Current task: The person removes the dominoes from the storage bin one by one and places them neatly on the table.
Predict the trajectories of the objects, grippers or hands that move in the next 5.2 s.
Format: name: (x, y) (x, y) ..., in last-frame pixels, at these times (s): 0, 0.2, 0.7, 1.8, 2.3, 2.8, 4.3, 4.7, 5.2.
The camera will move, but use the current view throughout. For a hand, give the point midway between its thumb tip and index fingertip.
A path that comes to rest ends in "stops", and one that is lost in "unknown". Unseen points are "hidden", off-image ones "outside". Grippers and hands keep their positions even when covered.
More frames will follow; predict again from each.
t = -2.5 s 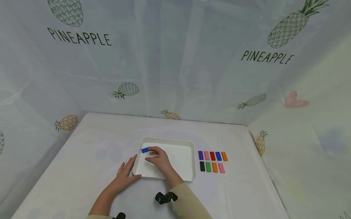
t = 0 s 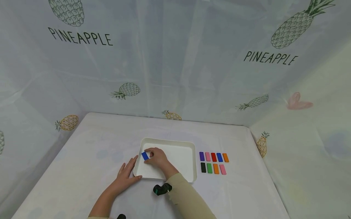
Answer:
blue domino: (145, 156) (145, 156) (145, 160) (154, 163) (163, 164) (172, 162) (205, 159) (214, 161) (226, 163)
right hand: (144, 158) (144, 159) (143, 163) (153, 166) (163, 167) (172, 166) (206, 161) (216, 163) (230, 166)

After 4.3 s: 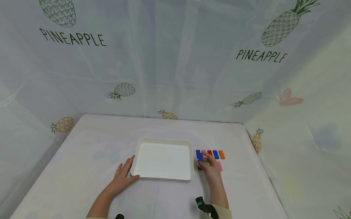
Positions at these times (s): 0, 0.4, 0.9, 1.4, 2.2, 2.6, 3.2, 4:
blue domino: (201, 157) (210, 158) (222, 160) (226, 163) stops
right hand: (202, 159) (212, 160) (226, 163) (231, 167) stops

